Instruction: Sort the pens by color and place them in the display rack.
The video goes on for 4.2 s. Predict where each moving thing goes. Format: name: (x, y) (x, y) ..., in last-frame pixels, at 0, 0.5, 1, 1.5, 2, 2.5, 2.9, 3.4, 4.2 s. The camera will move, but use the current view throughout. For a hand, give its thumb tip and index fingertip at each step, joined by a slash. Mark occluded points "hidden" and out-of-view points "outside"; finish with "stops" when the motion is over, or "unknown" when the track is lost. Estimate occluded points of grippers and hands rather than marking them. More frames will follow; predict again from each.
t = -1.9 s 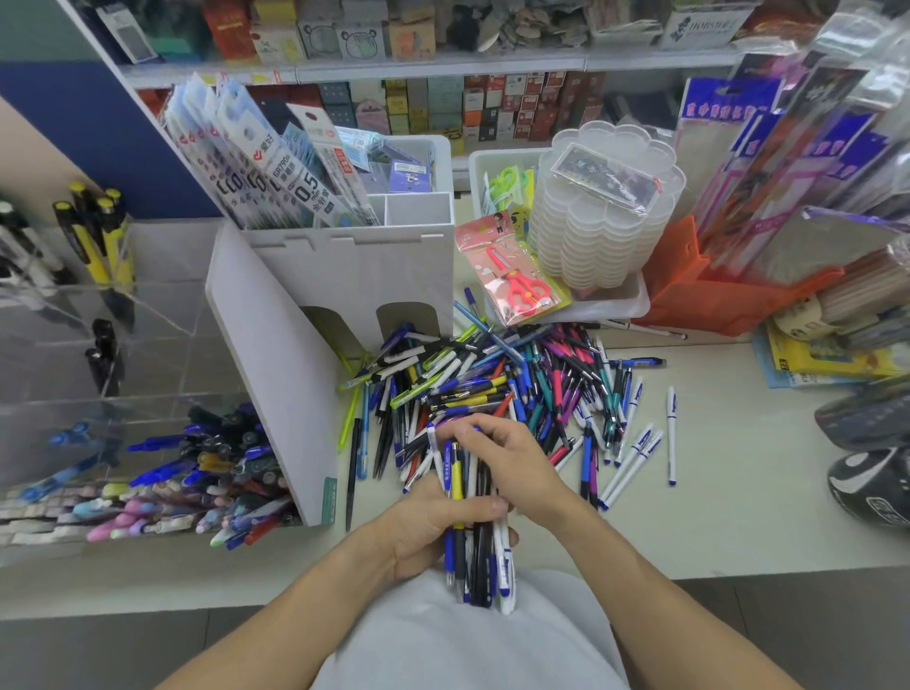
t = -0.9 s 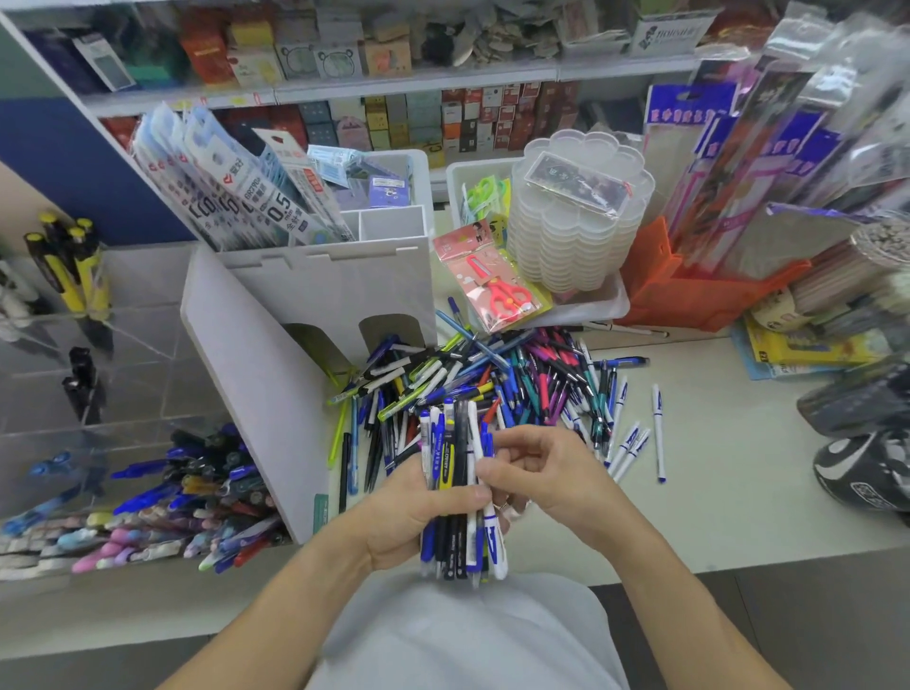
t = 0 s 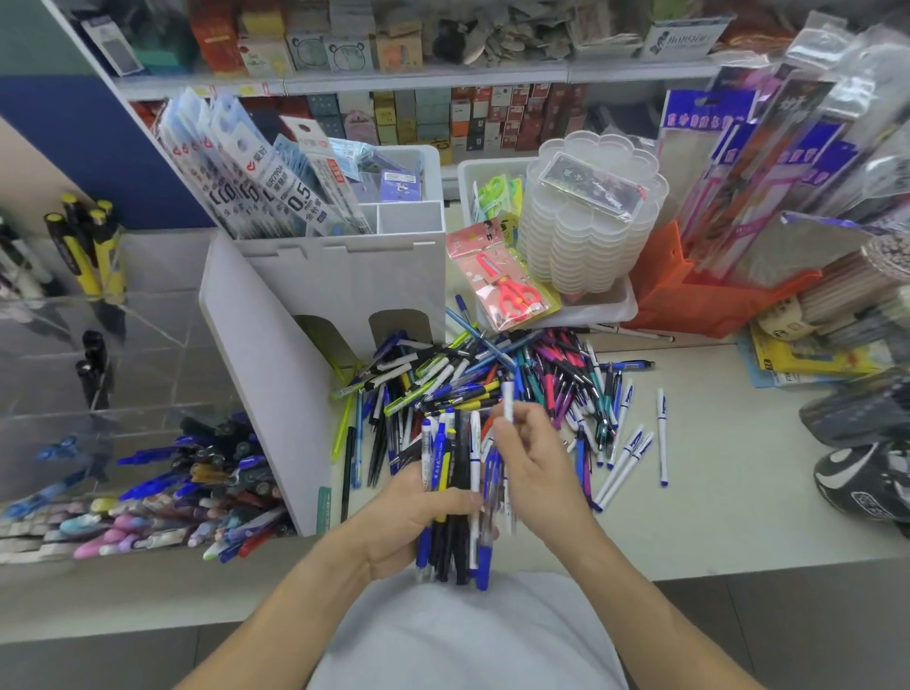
bunch of assorted pens: (452, 498) (444, 502) (425, 484) (403, 480) (419, 492) (431, 504) (426, 501) (394, 476) (405, 490)
bunch of white pens with blue clips: (509, 441) (505, 435) (541, 436) (506, 461) (494, 441) (475, 421) (488, 399) (548, 449) (492, 477)
left hand: (488, 505)/(492, 477) (488, 517)/(487, 491) (468, 486)/(456, 475) (447, 480)/(434, 469) (462, 494)/(455, 494) (467, 510)/(461, 492) (458, 522)/(451, 494) (431, 444)/(435, 440) (442, 478)/(436, 474)
right hand: (498, 416)/(487, 416) (473, 436)/(479, 443) (528, 422)/(509, 411) (514, 464)/(508, 443) (485, 389)/(470, 434) (418, 443)/(435, 429) (441, 409)/(451, 422) (498, 432)/(495, 433) (463, 467)/(459, 495)

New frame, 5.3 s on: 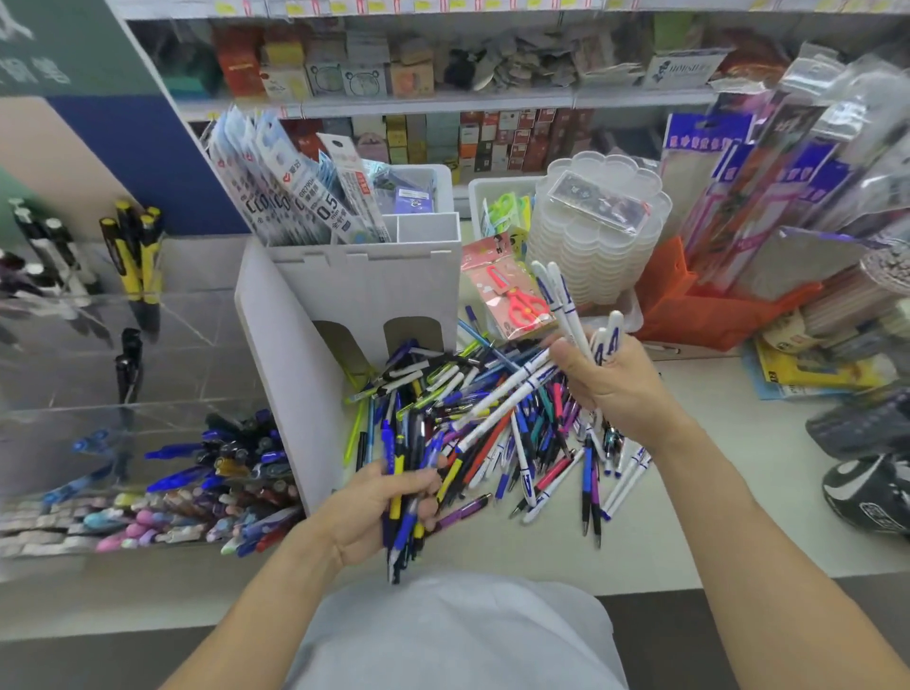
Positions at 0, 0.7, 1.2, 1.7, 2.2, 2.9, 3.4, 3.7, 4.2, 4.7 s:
bunch of assorted pens: (404, 491) (421, 503) (400, 501) (397, 492) (409, 483) (473, 478) (431, 462) (361, 479) (178, 548) outside
bunch of white pens with blue clips: (583, 341) (485, 447) (486, 449) (458, 494) (487, 498) (513, 526) (526, 497) (451, 489) (295, 570) outside
left hand: (447, 482)/(451, 474) (467, 482)/(456, 490) (449, 485)/(441, 481) (441, 469)/(437, 464) (457, 462)/(443, 459) (534, 470)/(526, 456) (479, 445)/(471, 434) (419, 462)/(417, 439) (257, 531)/(266, 471) outside
right hand: (549, 340)/(560, 369) (467, 430)/(455, 442) (476, 428)/(453, 446) (425, 487)/(419, 524) (446, 509)/(430, 512) (468, 538)/(471, 550) (494, 477)/(494, 507) (391, 503)/(420, 540) (230, 619)/(232, 619) outside

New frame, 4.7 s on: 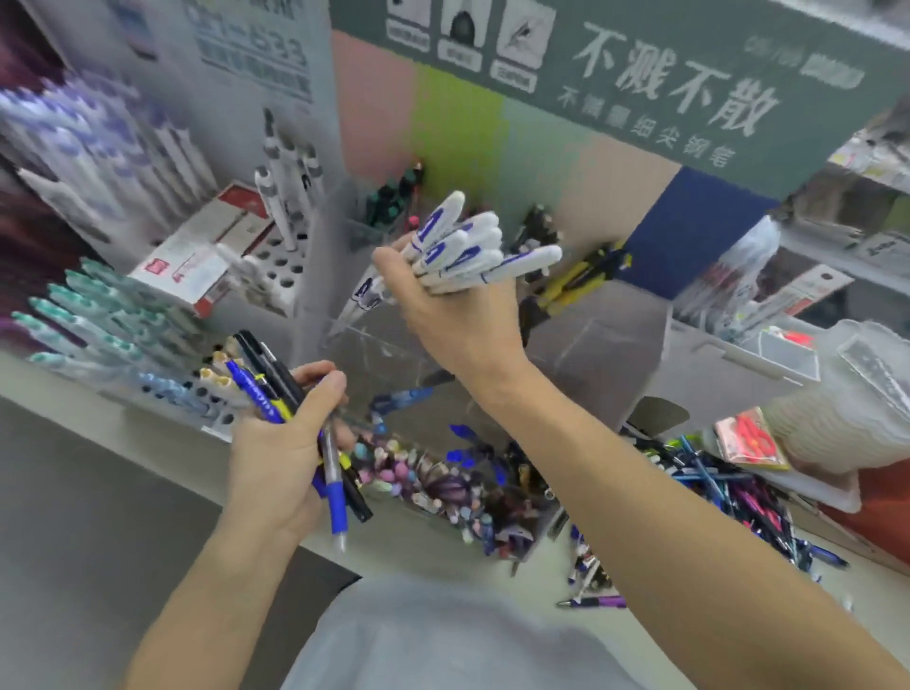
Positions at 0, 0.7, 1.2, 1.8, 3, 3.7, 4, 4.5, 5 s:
bunch of assorted pens: (301, 430) (286, 418) (299, 452) (302, 456) (325, 487) (462, 583) (497, 610) (504, 567) (464, 511)
bunch of white pens with blue clips: (455, 263) (359, 311) stops
pair of blue pens: hidden hidden hidden hidden hidden (492, 570) (506, 586) (558, 502) (533, 516)
light blue pen: hidden hidden hidden hidden hidden hidden hidden (514, 503) (452, 460)
left hand: (341, 373)/(339, 368) (323, 369)/(320, 360) (335, 412)/(323, 399) (335, 418)/(326, 412) (348, 434)/(372, 436) (502, 566)/(522, 573) (525, 600)/(536, 598) (549, 542)/(552, 566) (497, 475)/(512, 491)
right hand: (394, 254)/(403, 287) (328, 289)/(370, 242) (370, 385)/(375, 364) (381, 388)/(371, 390) (353, 288)/(365, 283) (500, 527)/(502, 482) (506, 528)/(506, 504) (575, 482)/(579, 477) (576, 493)/(580, 487)

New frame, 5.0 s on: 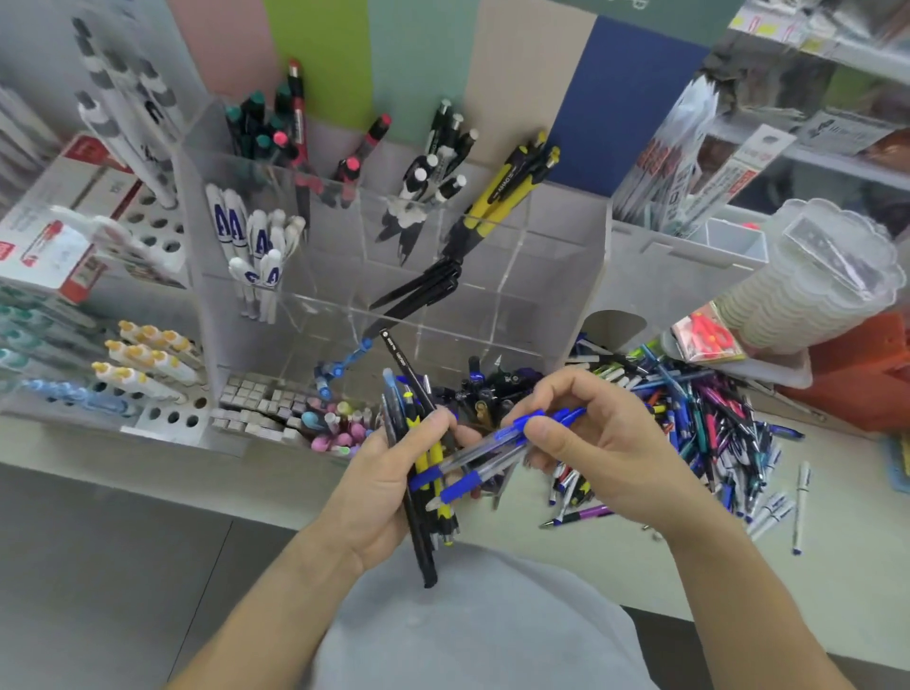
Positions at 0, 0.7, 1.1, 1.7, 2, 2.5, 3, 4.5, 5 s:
bunch of assorted pens: (419, 462) (265, 509) (281, 531) (374, 532) (399, 523) (417, 533) (413, 519) (434, 518) (449, 523)
pair of blue pens: (495, 452) (280, 318) (270, 367) stops
slim dark pen: (407, 370) (252, 432) (262, 446) (464, 438) hidden hidden hidden hidden hidden
bunch of black pens: hidden hidden hidden hidden hidden hidden (454, 486) (472, 496) (462, 508)
light blue pen: (398, 413) (235, 476) (246, 492) (353, 475) (371, 478) (390, 483) (399, 482) (442, 490) (450, 476)
left hand: (449, 418)/(467, 432) (281, 446)/(314, 472) (291, 463)/(322, 487) (374, 454)/(415, 474) (399, 458)/(429, 462) (450, 480)/(440, 470) (422, 478)/(432, 470) (439, 480)/(461, 465) (407, 445)/(478, 445)
right hand: (532, 421)/(536, 414) (301, 314)/(280, 304) (267, 367)/(247, 338) (493, 438)/(537, 434) (438, 555)/(426, 522) (422, 563)/(428, 518) (470, 506)/(472, 505) (445, 519)/(450, 507) (434, 541)/(462, 540)

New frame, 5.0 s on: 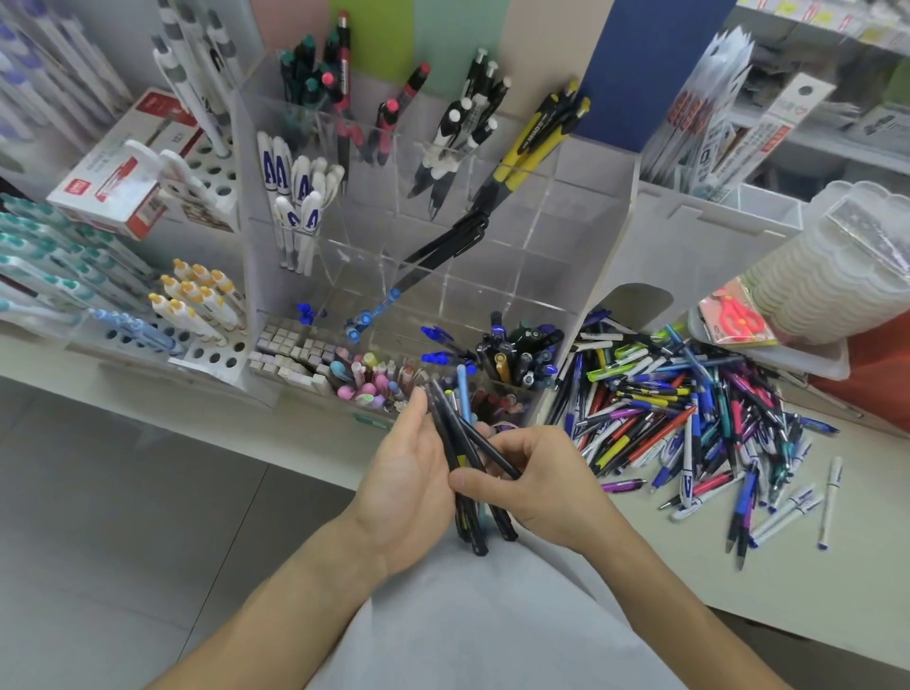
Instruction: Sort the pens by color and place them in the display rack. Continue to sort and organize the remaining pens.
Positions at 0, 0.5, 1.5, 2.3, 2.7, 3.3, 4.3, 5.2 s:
bunch of assorted pens: (464, 462) (471, 466) (401, 441) (373, 383) (385, 370) (368, 359) (345, 354) hidden
bunch of black pens: (476, 448) (467, 440) (465, 455) (447, 246) (436, 248) (448, 240) stops
light blue pen: (466, 420) (465, 429) (403, 429) (379, 370) (396, 358) (375, 312) (361, 287) (361, 287)
pair of yellow and black pens: hidden hidden (406, 452) (373, 406) (379, 390) (368, 355) (342, 348) (412, 321)
white pen with black grip: hidden hidden hidden hidden hidden (379, 374) (363, 361) (366, 317)
left hand: (427, 385)/(495, 394) (470, 452)/(509, 428) (450, 403)/(453, 417) (402, 333)/(402, 325) (416, 316)/(418, 300) (366, 302)/(389, 288) (339, 306)/(364, 293) (382, 272)/(394, 305)
right hand: (448, 477)/(475, 482) (461, 460)/(473, 485) (452, 455)/(448, 473) (463, 241)/(456, 218) (438, 246)/(470, 204) (430, 367)/(431, 360) (384, 380)/(405, 335) (452, 361)/(455, 354)

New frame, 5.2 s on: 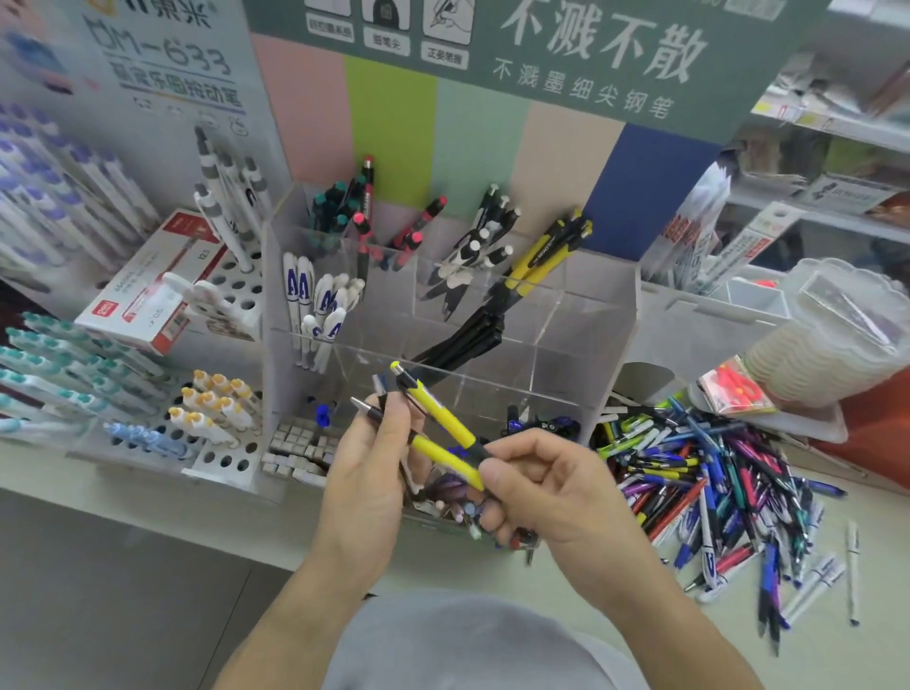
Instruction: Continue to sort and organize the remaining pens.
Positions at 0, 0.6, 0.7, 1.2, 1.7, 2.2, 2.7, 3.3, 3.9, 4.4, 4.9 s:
pair of yellow and black pens: (441, 434) (490, 363) (514, 374) (560, 352) (604, 216) (555, 242) (540, 254) (526, 262) (529, 258) stops
white pen with black grip: (395, 434) (431, 415) (445, 413) (461, 366) (416, 179) (399, 195) (502, 191) (486, 237) (476, 244) (521, 243) hidden
left hand: (410, 389)/(421, 418) (473, 411)/(482, 403) (494, 408)/(500, 402) (526, 381)/(519, 366) (434, 144)/(439, 132) (397, 217)/(406, 185) (509, 200)/(501, 193) (527, 210)/(495, 150) (469, 225)/(477, 193) (696, 421)/(712, 408) (645, 525)/(606, 464)
right hand: (483, 474)/(483, 464) (505, 436)/(489, 430) (498, 429)/(495, 422) (574, 337)/(567, 322) (613, 192)/(643, 181) (567, 228)/(588, 197) (564, 241)/(567, 207) (543, 236)/(555, 207) (544, 260)/(565, 203) (743, 400)/(759, 386) (730, 580)/(805, 597)

